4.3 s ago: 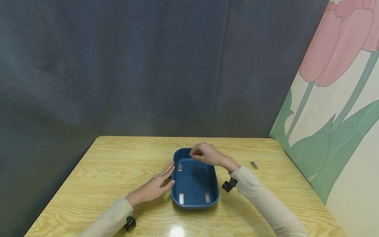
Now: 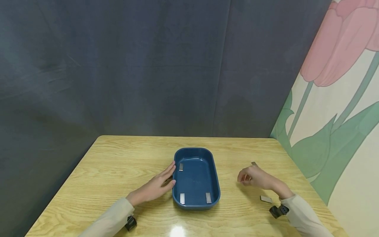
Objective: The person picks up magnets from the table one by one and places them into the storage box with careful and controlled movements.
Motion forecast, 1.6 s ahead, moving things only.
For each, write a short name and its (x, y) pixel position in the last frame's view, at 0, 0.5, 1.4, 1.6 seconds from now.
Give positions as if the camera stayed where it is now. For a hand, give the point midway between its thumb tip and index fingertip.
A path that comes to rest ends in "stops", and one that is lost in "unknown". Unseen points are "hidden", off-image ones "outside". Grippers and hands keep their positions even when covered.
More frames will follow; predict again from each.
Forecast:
right hand: (243, 183) (250, 189) (261, 196) (263, 197)

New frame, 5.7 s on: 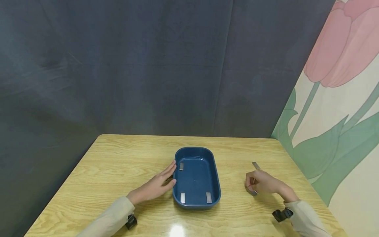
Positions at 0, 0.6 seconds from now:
small rectangular silver magnet: (253, 192) (247, 187)

